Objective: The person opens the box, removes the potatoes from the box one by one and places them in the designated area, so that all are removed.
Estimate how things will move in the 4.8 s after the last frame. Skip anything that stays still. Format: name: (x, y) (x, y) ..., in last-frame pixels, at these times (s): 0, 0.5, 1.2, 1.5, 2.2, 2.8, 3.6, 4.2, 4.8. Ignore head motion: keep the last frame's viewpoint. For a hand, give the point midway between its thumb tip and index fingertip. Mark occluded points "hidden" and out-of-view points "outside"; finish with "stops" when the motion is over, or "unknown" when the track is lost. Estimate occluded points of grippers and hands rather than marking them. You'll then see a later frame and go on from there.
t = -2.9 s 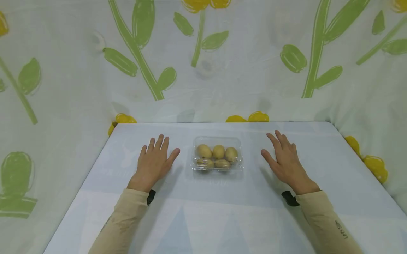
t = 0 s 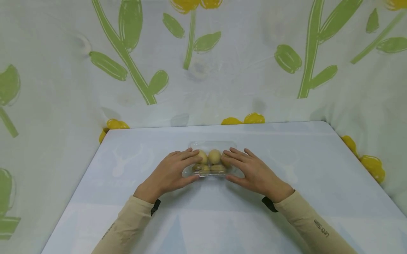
left hand: (199, 169) (199, 169) (200, 169) (200, 169) (200, 169) (200, 168) (198, 162) (191, 148) (188, 130)
right hand: (223, 170) (224, 171) (224, 170) (223, 169) (223, 169) (223, 168) (225, 162) (235, 146) (239, 133)

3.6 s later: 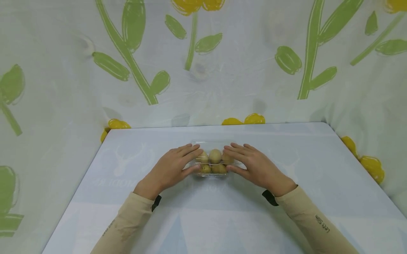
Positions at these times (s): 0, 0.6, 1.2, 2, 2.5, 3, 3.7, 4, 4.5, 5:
clear plastic clamshell box: (214, 157) (214, 155) (214, 152) (214, 149) stops
left hand: (199, 161) (192, 147) (189, 130) (189, 128) (190, 134) (190, 136) (192, 139) (190, 138) (189, 136) (186, 141)
right hand: (226, 162) (236, 146) (240, 132) (239, 127) (234, 136) (232, 141) (233, 141) (230, 139) (230, 138) (236, 134)

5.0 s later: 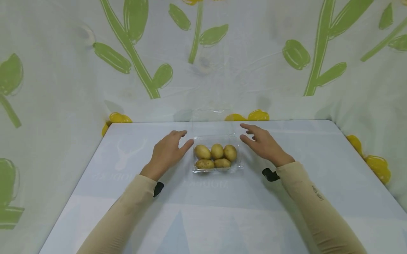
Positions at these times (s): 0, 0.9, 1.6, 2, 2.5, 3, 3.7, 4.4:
left hand: (188, 137) (197, 159) stops
right hand: (240, 131) (240, 136) (227, 147) (227, 151) (227, 156) (226, 157) (226, 156) (229, 148)

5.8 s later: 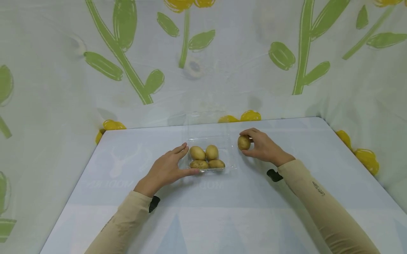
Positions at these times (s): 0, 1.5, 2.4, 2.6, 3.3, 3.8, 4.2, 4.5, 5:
right hand: (241, 144) (245, 146) (232, 134) (225, 136) (211, 147) (208, 153) stops

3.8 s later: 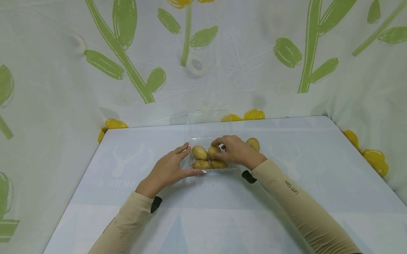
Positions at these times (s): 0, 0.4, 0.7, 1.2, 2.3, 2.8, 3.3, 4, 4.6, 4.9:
smooth pale yellow potato: (214, 152) (215, 153) (214, 153) (214, 153) (214, 152) (217, 148) (226, 143) (253, 140) (268, 141) (269, 142)
right hand: (210, 153) (209, 155) (208, 155) (208, 154) (208, 154) (211, 150) (220, 144) (247, 141) (263, 141) (264, 142)

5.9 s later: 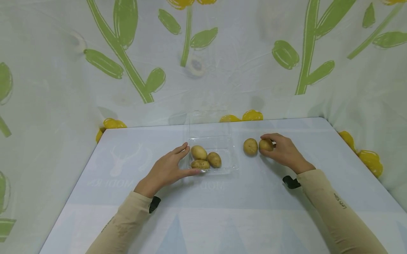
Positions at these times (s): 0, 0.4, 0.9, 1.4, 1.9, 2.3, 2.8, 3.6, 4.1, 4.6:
right hand: (261, 145) (261, 146) (262, 147) (261, 146) (260, 139) (244, 138) (225, 144) (211, 156) (210, 159) (210, 161)

